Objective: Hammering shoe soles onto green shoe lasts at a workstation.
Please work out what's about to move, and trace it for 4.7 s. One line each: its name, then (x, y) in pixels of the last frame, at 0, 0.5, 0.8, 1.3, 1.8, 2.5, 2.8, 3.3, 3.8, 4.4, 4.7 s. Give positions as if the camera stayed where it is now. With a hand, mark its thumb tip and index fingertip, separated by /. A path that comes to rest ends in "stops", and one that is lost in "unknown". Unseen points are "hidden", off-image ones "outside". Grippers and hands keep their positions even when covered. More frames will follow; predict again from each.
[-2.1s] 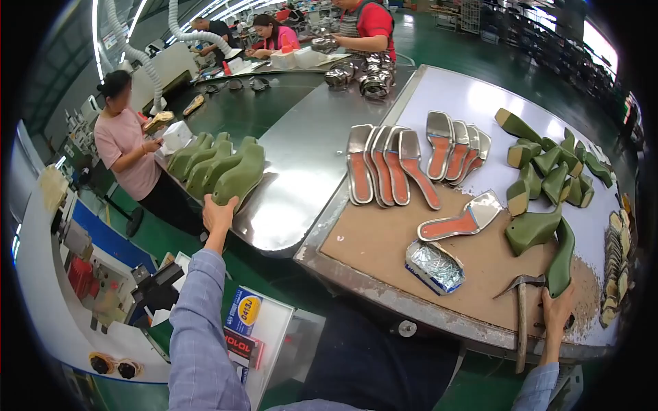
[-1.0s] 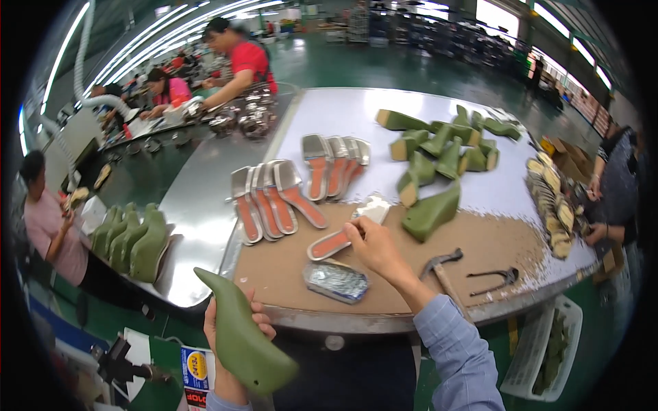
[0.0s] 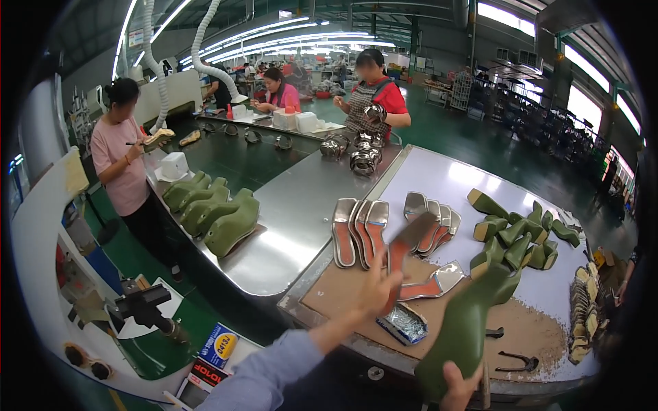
green shoe last: (463, 329) (398, 344) (341, 350) (368, 358) (352, 353) stops
silver and orange insole: (403, 252) (398, 297) (356, 340) (373, 350) (335, 332) (364, 350) (365, 349) (362, 346) (363, 346) (367, 352) (375, 352)
wooden-handled hammer: (486, 365) (486, 365) (486, 365) (486, 365) (486, 365) (493, 342) (467, 355) (464, 356) (465, 356) (467, 365) (457, 377)
left hand: (403, 272)/(393, 250) (378, 316)/(397, 257) (310, 310)/(311, 300) (408, 319)/(408, 313) (412, 323)/(405, 319) (383, 350)/(375, 344) (389, 352)/(383, 346) (380, 349)/(379, 347) (379, 354)/(378, 352) (372, 363)/(378, 342) (361, 366)/(367, 339)
right hand: (446, 364)/(464, 336) (392, 375)/(430, 343) (371, 373)/(384, 351) (371, 374)/(381, 352) (373, 374)/(385, 352) (490, 362)/(497, 343) (465, 382)/(472, 362) (459, 386)/(470, 366) (458, 390)/(469, 369) (452, 408)/(466, 385) outside/(459, 394)

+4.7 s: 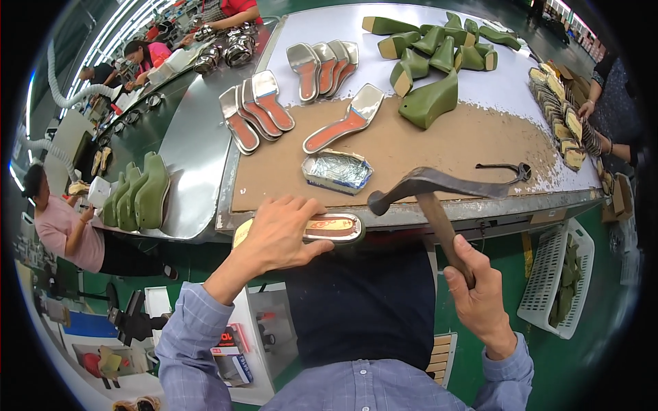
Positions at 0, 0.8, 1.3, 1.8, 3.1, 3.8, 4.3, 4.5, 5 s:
green shoe last: (303, 238) (299, 241) (302, 242) (300, 243) (172, 174) (198, 177) stops
wooden-handled hammer: (437, 218) (549, 142) (506, 165) (393, 218) (464, 175) stops
silver and orange insole: (347, 123) (347, 123) (347, 123) (347, 123) (347, 123) (293, 76) (237, 155) (249, 152) (249, 167)
green shoe last: (429, 102) (429, 102) (429, 102) (429, 102) (422, 102) (473, 92) stops
green shoe last: (408, 71) (408, 71) (408, 71) (408, 71) (408, 71) (408, 71) (397, 91) (377, 102) (360, 109)
left hand: (327, 247)/(317, 214) (332, 245)/(313, 215) (336, 244)/(317, 214) (333, 247)/(315, 214) (183, 195)/(169, 179) (330, 117)/(294, 103) (246, 175)/(253, 167) (260, 171)/(266, 162) (253, 194)/(258, 187)
right hand: (444, 274)/(453, 239) (515, 243)/(533, 195) (493, 239)/(511, 209) (414, 269)/(418, 232) (430, 109)/(453, 98) (417, 97)/(428, 82) (412, 122)/(417, 126) (406, 126)/(404, 131) (434, 77)/(434, 70)

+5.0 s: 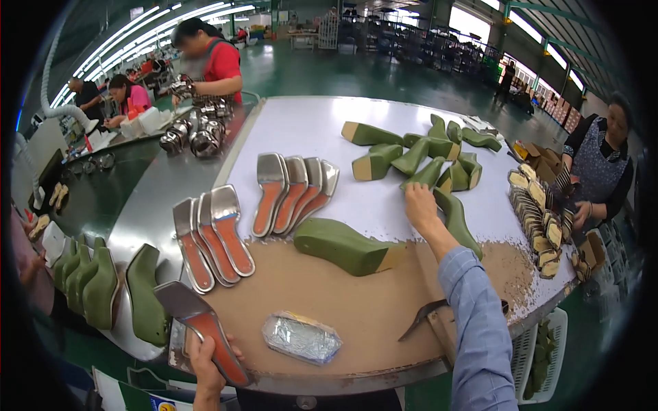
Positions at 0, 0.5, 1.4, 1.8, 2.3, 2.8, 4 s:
wooden-handled hammer: (437, 327) (437, 327) (437, 327) (437, 327) (437, 327) (437, 327) (374, 406)
silver and orange insole: (204, 327) (204, 331) (225, 396) (251, 399) (278, 401) (254, 406) outside
green shoe last: (424, 177) (370, 252) (279, 410) (275, 409) (291, 407) outside outside
left hand: (207, 336)/(211, 325) (209, 333)/(210, 319) (172, 370)/(191, 320) (287, 340)/(296, 322) (316, 304)/(322, 300) (298, 386)/(303, 378) (308, 405)/(300, 383)
right hand: (407, 200)/(408, 192) (400, 237)/(386, 222) (316, 398)/(325, 369) (311, 401)/(304, 390) (314, 398)/(312, 386) (308, 408)/(307, 386) outside/(399, 410)

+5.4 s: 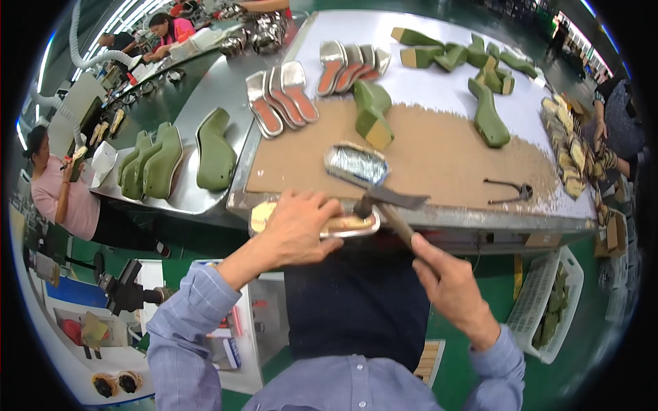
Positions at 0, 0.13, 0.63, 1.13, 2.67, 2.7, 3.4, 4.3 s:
green shoe last: (214, 151) (214, 151) (194, 149) (189, 140) stops
wooden-handled hammer: (401, 226) (435, 198) (475, 176) stops
green shoe last: (372, 113) (372, 113) (372, 113) (372, 113) (330, 243) (330, 246) (324, 231) (320, 233)
green shoe last: (315, 231) (314, 233) (310, 235) (205, 142) (205, 150) stops
silver and orange insole: (297, 91) (297, 91) (297, 91) (297, 91) (320, 167) (321, 178) (312, 207) (314, 211)
left hand: (337, 245)/(336, 214) (330, 225)/(326, 191) (195, 166)/(181, 148) (218, 163)/(198, 136) (295, 229)/(328, 206) (289, 224)/(327, 210) (266, 195)/(254, 168) (377, 162)/(372, 158)
right hand: (415, 267)/(418, 237) (450, 235)/(446, 209) (351, 247)/(338, 215) (222, 178)/(223, 180) (368, 256)/(357, 213) (353, 280)/(350, 228) (356, 246)/(354, 215) (352, 244)/(352, 214)

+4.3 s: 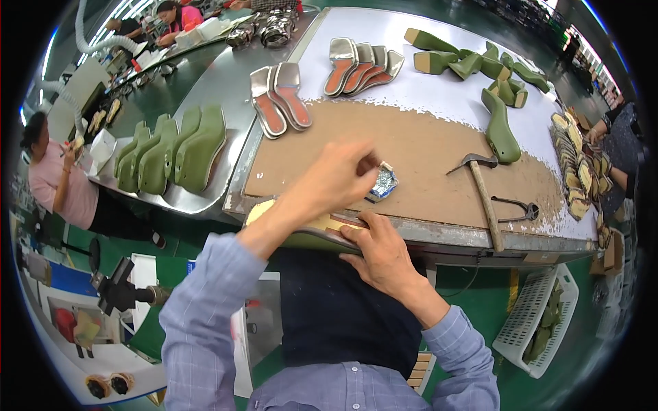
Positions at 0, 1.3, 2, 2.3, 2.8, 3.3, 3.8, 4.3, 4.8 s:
wooden-handled hammer: (481, 192) (445, 269) (536, 216) (531, 198) (405, 248) (467, 214) stops
green shoe last: (500, 128) (500, 128) (500, 128) (500, 128) (500, 128) (500, 128) (486, 116) (504, 149) (504, 149)
green shoe last: (314, 240) (308, 240) (308, 242) (306, 243) (310, 241) (230, 165) (233, 133) (228, 142) (228, 142)
silver and orange insole: (308, 221) (310, 228) (310, 230) (307, 230) (311, 228) (230, 217) hidden hidden hidden
left hand: (377, 173)/(372, 167) (353, 239)/(351, 210) (341, 249)/(333, 215) (340, 250)/(329, 215) (346, 248)/(336, 213) (220, 172)/(188, 143) (245, 135)/(217, 115) (342, 62)/(325, 45) (439, 40)/(426, 27)
right hand: (347, 257)/(348, 227) (438, 310)/(451, 287) (485, 289)/(503, 255) (498, 278)/(519, 240) (420, 293)/(422, 267) (492, 199)/(502, 177) (477, 148)/(500, 127) (507, 135)/(501, 127) (502, 41)/(510, 44)

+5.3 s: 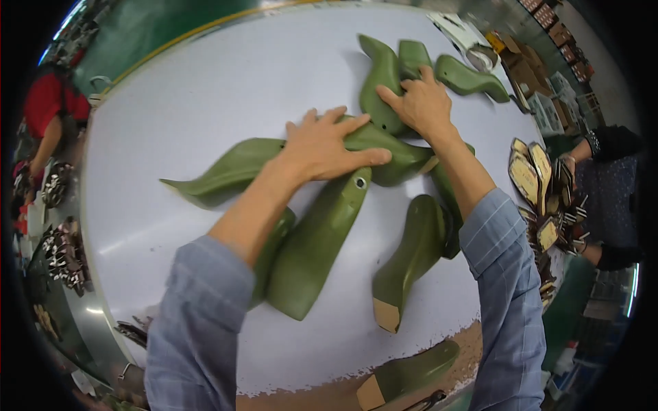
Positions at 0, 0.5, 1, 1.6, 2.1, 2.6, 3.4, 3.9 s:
green shoe last: (231, 170) (261, 169) (258, 280) stops
green shoe last: (389, 156) (356, 378) stops
green shoe last: (380, 84) (332, 179) (332, 179) (344, 229) (329, 375) (310, 385) (280, 399) (280, 399)
green shoe last: (414, 62) (401, 197) stops
green shoe last: (470, 78) (462, 85) (465, 73) (473, 133) (395, 249) outside outside outside
left hand: (381, 170)/(358, 126) (270, 193)/(251, 155) (354, 148)/(323, 94) (354, 201)/(341, 136) (385, 358)/(369, 303) unknown
right hand: (378, 99)/(402, 93) (473, 83)/(485, 68) (463, 67)/(482, 45) (456, 136)/(488, 127) (386, 285)/(410, 232) outside outside outside

